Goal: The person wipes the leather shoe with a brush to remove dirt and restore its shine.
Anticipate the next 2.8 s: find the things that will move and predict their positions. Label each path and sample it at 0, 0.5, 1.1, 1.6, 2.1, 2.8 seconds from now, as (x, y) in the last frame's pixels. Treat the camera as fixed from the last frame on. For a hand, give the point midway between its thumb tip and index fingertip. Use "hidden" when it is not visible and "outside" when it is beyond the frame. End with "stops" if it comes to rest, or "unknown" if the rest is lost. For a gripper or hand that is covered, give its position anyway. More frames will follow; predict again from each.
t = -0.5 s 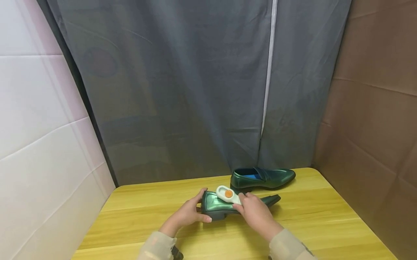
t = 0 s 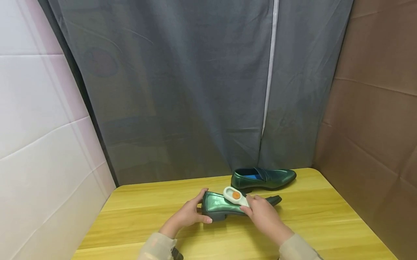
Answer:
pale green shoe brush with orange button: (238, 197) (241, 198) (255, 199) (265, 200) (274, 200) (283, 199)
right hand: (234, 202) (236, 203) (249, 208) (259, 207) (266, 208) (275, 208)

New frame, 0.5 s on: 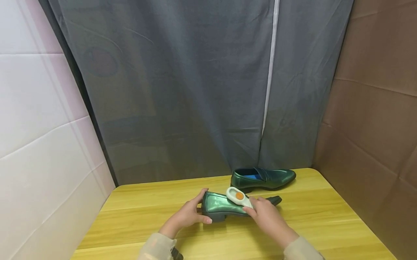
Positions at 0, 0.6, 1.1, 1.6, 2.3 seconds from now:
pale green shoe brush with orange button: (241, 198) (255, 198) (264, 200) (274, 200) (283, 199)
right hand: (236, 203) (249, 208) (258, 207) (266, 208) (275, 208)

